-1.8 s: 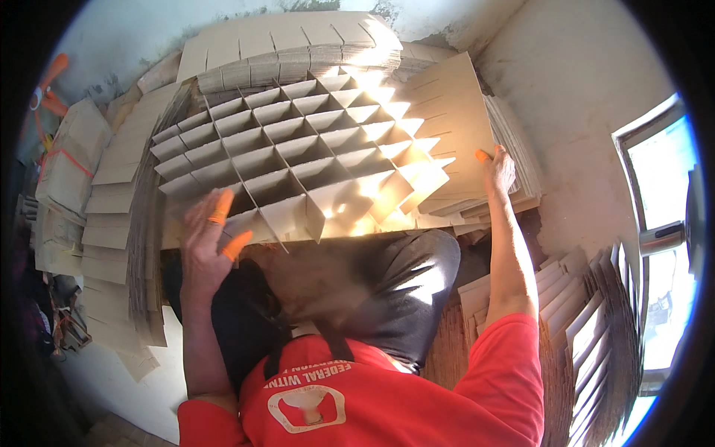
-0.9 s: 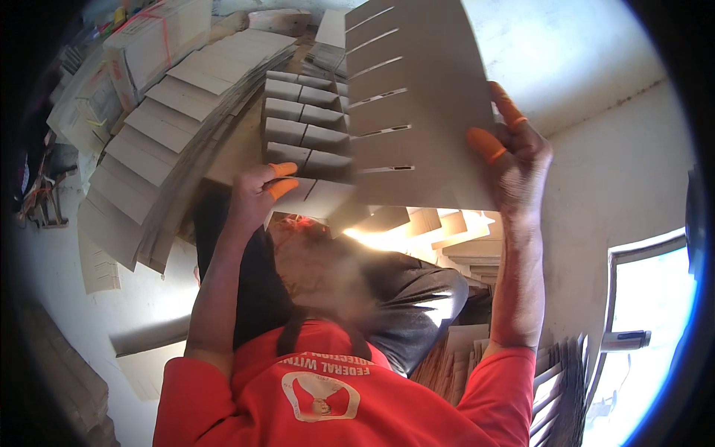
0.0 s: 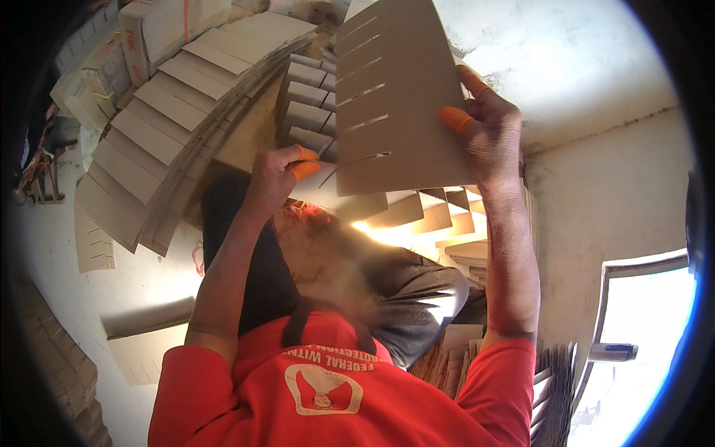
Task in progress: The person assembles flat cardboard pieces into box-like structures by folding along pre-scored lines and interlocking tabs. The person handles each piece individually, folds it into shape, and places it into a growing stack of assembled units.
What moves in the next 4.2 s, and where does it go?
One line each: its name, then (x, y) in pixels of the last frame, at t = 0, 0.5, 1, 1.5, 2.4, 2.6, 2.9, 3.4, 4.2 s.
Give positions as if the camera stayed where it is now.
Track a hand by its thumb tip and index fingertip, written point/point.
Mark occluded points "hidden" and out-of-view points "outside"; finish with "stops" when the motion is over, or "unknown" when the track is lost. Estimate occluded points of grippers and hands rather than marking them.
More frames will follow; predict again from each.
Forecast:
cardboard divider grid: (318, 140) (321, 138) (362, 141) (371, 142) (383, 148) (386, 143) (390, 151) (398, 159) (409, 163)
short slotted cardboard sheet: (402, 103) (378, 106) (356, 115) (349, 115) (330, 138) (332, 133) (333, 138) hidden hidden
left hand: (312, 168)/(314, 157) (317, 171)/(318, 160) (318, 171)/(319, 160) (320, 169)/(319, 159) (319, 172)/(319, 161) (318, 170)/(316, 157) (315, 177)/(335, 139) (346, 142)/(379, 90) (376, 146)/(405, 134)
right hand: (442, 116)/(449, 73) (409, 117)/(415, 67) (380, 125)/(380, 85) (362, 111)/(355, 85) (337, 174)/(343, 165) (339, 173)/(346, 163) (402, 129)/(405, 124) (407, 222)/(422, 188) (447, 218)/(454, 204)

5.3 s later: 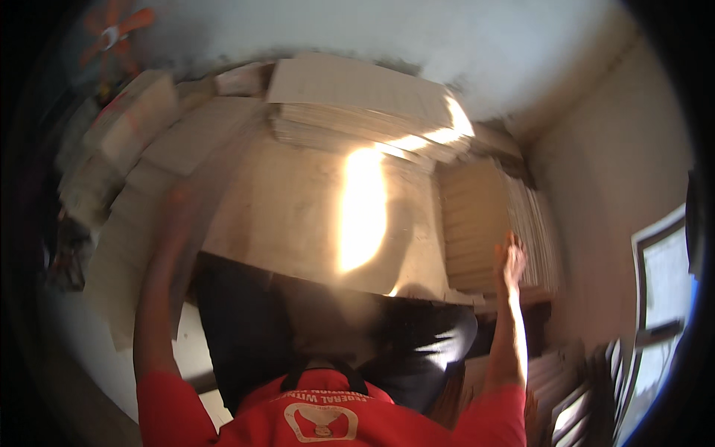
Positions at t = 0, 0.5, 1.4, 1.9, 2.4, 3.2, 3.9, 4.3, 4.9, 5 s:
cardboard divider grid: (207, 207) (188, 192) (226, 159) stops
short slotted cardboard sheet: (475, 223) (481, 219) (549, 162) (526, 158) (524, 158) (530, 158) (531, 160) (511, 163) stops
long slotted cardboard strip: (363, 89) (363, 89) (363, 89) (358, 95) (363, 98) (353, 121) (360, 150) (352, 195) (381, 200) (382, 199)
long slotted cardboard strip: hidden hidden hidden hidden hidden (436, 94) (436, 94) (436, 94) (396, 97) (399, 97)
left hand: (179, 210)/(174, 192) (168, 221)/(163, 200) (381, 133)/(384, 108) (404, 116)/(409, 108) (411, 127)/(423, 119) (412, 154)/(415, 149) (419, 187)/(418, 186) (431, 218)/(437, 197) (413, 116)/(416, 112) (416, 114)/(424, 110)
right hand: (496, 242)/(504, 231) (500, 235)/(506, 229) (507, 208)/(509, 208) (498, 199)/(501, 202) (491, 193)/(494, 200) (494, 193)/(499, 199) (492, 194)/(494, 199) (465, 197)/(467, 196) (463, 193)/(467, 191) (466, 190)/(468, 192)

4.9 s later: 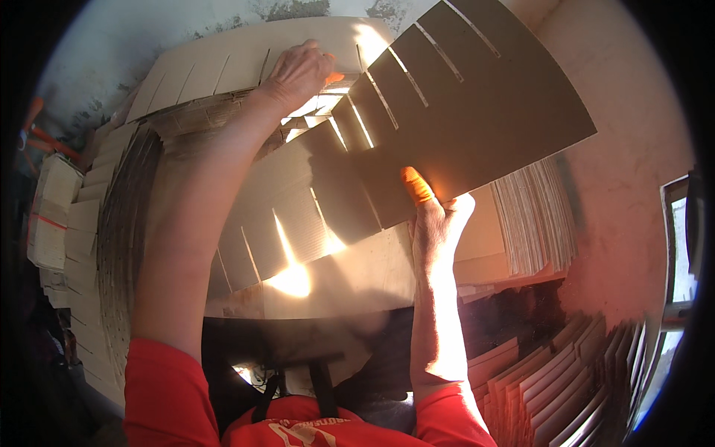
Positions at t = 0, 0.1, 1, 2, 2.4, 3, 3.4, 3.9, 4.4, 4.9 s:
short slotted cardboard sheet: (464, 112) (464, 112) (479, 110) (463, 104) (448, 114) (440, 113) (445, 114) (452, 114) (447, 107) (440, 119)
long slotted cardboard strip: (285, 212) (283, 213) (285, 204) (286, 257) hidden hidden hidden hidden hidden hidden
long slotted cardboard strip: (255, 61) (249, 63) (238, 83) (237, 151) (247, 210) (264, 226) (282, 215) (289, 225) (299, 250) hidden
long slotted cardboard strip: hidden hidden hidden (244, 59) (244, 59) (244, 59) (248, 64) (243, 77) (246, 143) (266, 213)
left hand: (320, 69)/(324, 62) (318, 65)/(329, 56) (313, 89)/(321, 84) (320, 158)/(333, 133) (333, 232)/(344, 212) (335, 78)/(327, 49) (324, 61)/(320, 57) (309, 70)/(326, 56) (325, 140)/(339, 121) (361, 232)/(360, 202)
right hand: (407, 172)/(413, 168) (410, 169)/(414, 171) (425, 168)/(434, 170) (411, 171)/(418, 169) (413, 168)/(411, 176) (417, 176)/(414, 171) (423, 173)/(421, 169) (429, 170)/(427, 166) (418, 171)/(416, 167) (414, 179)/(413, 176)

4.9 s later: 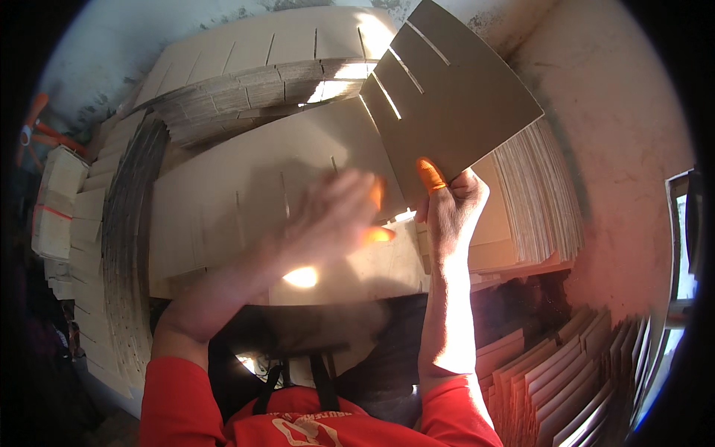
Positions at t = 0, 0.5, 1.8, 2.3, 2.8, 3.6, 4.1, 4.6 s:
short slotted cardboard sheet: (447, 103) (440, 100) (442, 105) (425, 107) (427, 108) (440, 119) (438, 114) (439, 113)
long slotted cardboard strip: (274, 190) (294, 182) (305, 243) hidden hidden hidden hidden hidden
long slotted cardboard strip: (263, 47) (259, 48) (251, 143) (299, 188) (307, 184) (312, 236) hidden hidden
long slotted cardboard strip: hidden hidden (262, 41) (260, 44) (256, 62) (270, 136) (322, 178) (329, 175)
left hand: (368, 215)/(368, 185) (316, 55)/(318, 54) (344, 169)/(353, 154) (342, 65)/(337, 30) (319, 68)/(330, 55) (356, 181)/(370, 167) (337, 54)/(321, 23) (322, 48)/(322, 43)
right hand: (422, 162)/(421, 160) (419, 157)/(415, 156) (426, 159)/(430, 163) (414, 163)/(414, 156) (415, 157)/(415, 156) (447, 159)/(458, 182) (444, 164)/(449, 164) (440, 161)/(447, 155)

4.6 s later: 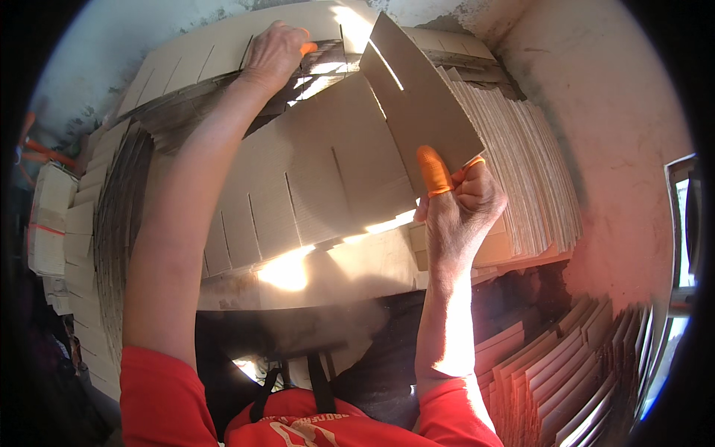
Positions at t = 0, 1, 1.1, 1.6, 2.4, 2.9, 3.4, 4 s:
short slotted cardboard sheet: (419, 103) (413, 102) (423, 102) (395, 96) (341, 321) (233, 346) (314, 305) (364, 375)
long slotted cardboard strip: hidden hidden hidden hidden (258, 279) (207, 305) (223, 306) (271, 256)
long slotted cardboard strip: hidden hidden hidden hidden hidden (221, 257) (226, 260) (267, 230)
long slotted cardboard strip: hidden hidden hidden hidden hidden (229, 229) (221, 238) (259, 205)
long slotted cardboard strip: hidden hidden hidden hidden hidden (230, 204) (214, 219) (251, 176)
long slotted cardboard strip: (296, 179) (290, 187) (297, 187) hidden hidden (216, 194) (197, 211) (238, 154)
long slotted cardboard strip: (240, 50) (239, 73) (246, 78) (257, 170) (225, 232) (200, 185) (179, 207) (221, 141)
left hand: (298, 44)/(298, 39) (313, 56)/(338, 32) (323, 74)/(351, 50) (359, 174)/(380, 140) (202, 272)/(201, 248) (181, 291)/(146, 242) (115, 293)/(94, 286) (103, 235)/(119, 210)
right hand: (422, 155)/(430, 148) (423, 158)/(425, 165) (423, 154)/(434, 139) (406, 165)/(442, 116) (418, 94)/(426, 55) (262, 276)/(279, 212) (433, 278)/(415, 244) (481, 234)/(490, 210)

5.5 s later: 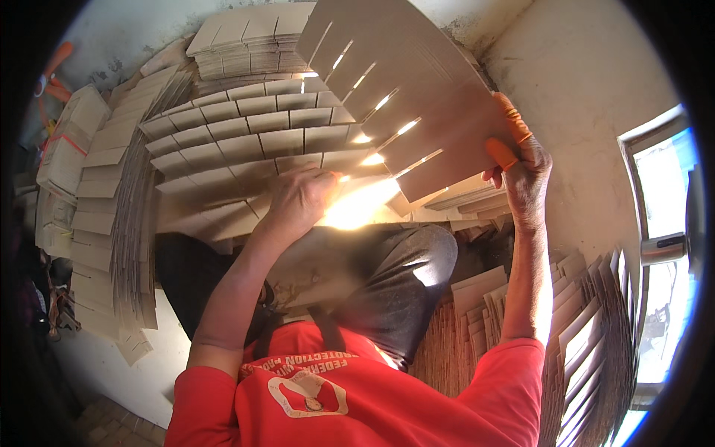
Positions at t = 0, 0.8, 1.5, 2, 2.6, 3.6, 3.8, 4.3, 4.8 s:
long slotted cardboard strip: (251, 215) (256, 211) (258, 209) (259, 209) (270, 211) (270, 207) (265, 208) (255, 210) (253, 209)
short slotted cardboard sheet: (402, 95) (383, 109) (366, 108) (347, 104) (385, 199) stops
short slotted cardboard sheet: hidden (433, 92) (433, 92) (433, 92) (433, 92) (471, 57) (382, 83) (355, 92) (356, 87)
left hand: (330, 185)/(337, 178) (345, 185)/(347, 176) (342, 181)/(345, 175) (337, 177)/(347, 172) (336, 189)/(341, 169) (302, 193)/(295, 169) (302, 191)/(301, 178) stops
right hand: (490, 143)/(495, 99) (451, 154)/(452, 107) (434, 158)/(429, 112) (407, 148)/(393, 126) (466, 137)/(474, 116) (515, 99)/(531, 72) (455, 108)/(457, 60) (418, 104)/(414, 62) (419, 94)/(415, 51)

